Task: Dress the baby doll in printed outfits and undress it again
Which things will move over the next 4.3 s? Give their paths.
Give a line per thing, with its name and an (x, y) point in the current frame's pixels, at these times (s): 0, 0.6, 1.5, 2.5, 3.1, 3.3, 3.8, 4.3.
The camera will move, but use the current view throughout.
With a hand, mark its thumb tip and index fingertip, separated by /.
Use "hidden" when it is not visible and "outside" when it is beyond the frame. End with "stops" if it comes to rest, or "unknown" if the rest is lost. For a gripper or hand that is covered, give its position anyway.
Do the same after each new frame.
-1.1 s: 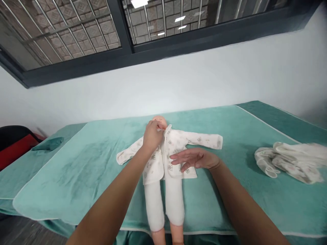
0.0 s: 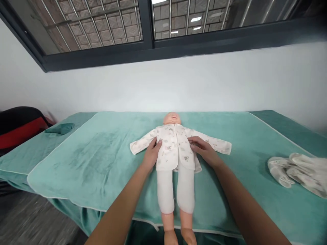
white printed baby shirt: (175, 146) (168, 143) stops
white printed baby pants: (300, 173) (300, 173) (300, 173) (184, 186) (181, 151) (169, 133) (158, 182) (184, 173)
left hand: (162, 141)/(163, 138) (144, 144)/(142, 141) (145, 145)/(145, 140) (176, 212)/(172, 173) (154, 157)/(152, 158) (110, 140)/(92, 131) unknown
right hand: (192, 147)/(188, 141) (200, 138)/(197, 139) (223, 160)/(223, 152) (179, 212)/(172, 182) (193, 152)/(183, 139) (217, 149)/(192, 126) unknown

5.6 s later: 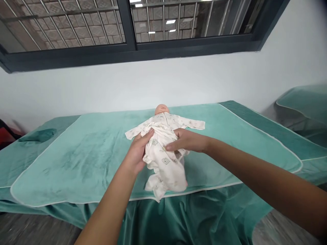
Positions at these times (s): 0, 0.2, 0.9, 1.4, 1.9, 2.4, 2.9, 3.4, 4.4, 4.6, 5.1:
white printed baby pants: (165, 160) (167, 157) (180, 189) (183, 188) (177, 168) (177, 163) (177, 167) (170, 164) (168, 167) stops
left hand: (155, 128)/(161, 125) (167, 161)/(171, 154) (176, 169)/(175, 168) (186, 171)/(183, 175) (182, 137)/(180, 138) (174, 137)/(172, 136) (172, 140)/(171, 139) (165, 132)/(166, 138) (163, 138)/(163, 137) (163, 139)/(164, 139) (163, 139)/(164, 139)
right hand: (167, 147)/(166, 149) (173, 125)/(163, 133) (190, 180)/(181, 176) (191, 174)/(183, 170) (186, 148)/(183, 148) (185, 138)/(182, 139) (172, 146)/(173, 143) (179, 139)/(175, 137) (166, 155)/(167, 153) (167, 147)/(164, 147) (168, 158)/(162, 151)

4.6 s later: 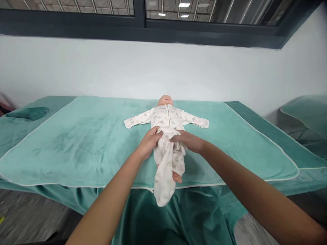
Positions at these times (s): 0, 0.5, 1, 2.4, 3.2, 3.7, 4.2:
white printed baby pants: (168, 162) (167, 162) (169, 159) (167, 182) (167, 179) (166, 162) (164, 152)
left hand: (166, 132)/(167, 132) (166, 132)/(166, 133) (173, 138)/(174, 137) (154, 180)/(153, 178) (153, 170)/(155, 170) (153, 135)/(155, 135) (155, 127)/(155, 125)
right hand: (169, 141)/(165, 140) (168, 152)/(163, 145) (172, 141)/(168, 138) (169, 159)/(166, 161) (169, 156)/(166, 157) (168, 144)/(168, 144) (170, 133)/(170, 135)

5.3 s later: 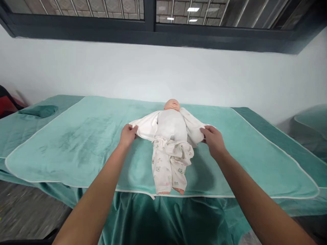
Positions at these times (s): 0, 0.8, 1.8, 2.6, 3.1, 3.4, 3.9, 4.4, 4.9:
baby doll: (171, 133) (171, 133) (173, 125) (173, 124) (172, 124) stops
white printed baby pants: (171, 163) (170, 167) (174, 155) (175, 156) (174, 160) (172, 157) (170, 158) (171, 154) (171, 153)
left hand: (139, 127)/(136, 130) (157, 146)/(158, 146) (159, 129)/(159, 124) (161, 132)/(160, 131) (159, 128)/(155, 127) (160, 128)/(157, 123) (157, 125)/(155, 125) (156, 114)/(155, 116) (161, 115)/(160, 116)
right hand: (201, 130)/(201, 130) (186, 155)/(186, 154) (185, 125)/(186, 125) (185, 131)/(187, 128) (184, 128)/(187, 124) (185, 126)/(185, 125) (177, 122)/(180, 123) (179, 114)/(182, 116) (177, 114)/(179, 117)

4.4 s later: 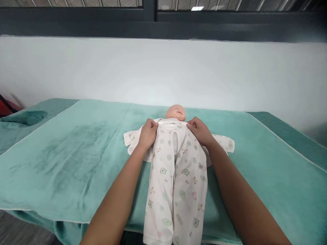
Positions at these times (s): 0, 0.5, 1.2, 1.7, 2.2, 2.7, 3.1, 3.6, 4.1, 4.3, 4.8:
white printed baby pants: (177, 176) (178, 175) (177, 174) (176, 176) (180, 177) (183, 176) (185, 175) (184, 176) (182, 177) (182, 179) (181, 176)
left hand: (157, 125)/(156, 128) (164, 127)/(162, 128) (161, 124)/(161, 124) (158, 141)/(160, 141) (163, 146)/(165, 139) (168, 144)/(169, 139) (163, 137)/(164, 133) (164, 140)/(162, 134) (163, 141)/(163, 134) (165, 142)/(165, 137) (164, 142)/(164, 135)
right hand: (187, 124)/(190, 127) (185, 125)/(186, 128) (186, 124)/(187, 123) (195, 133)/(195, 134) (192, 143)/(189, 139) (192, 144)/(189, 138) (194, 141)/(192, 130) (193, 143)/(191, 130) (192, 142)/(190, 138) stops

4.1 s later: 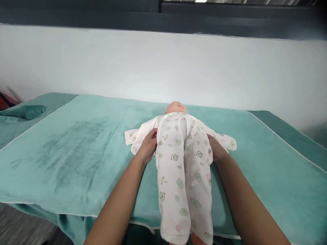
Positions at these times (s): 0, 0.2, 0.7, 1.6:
white printed baby pants: (184, 173) (185, 175) (183, 172) (179, 168)

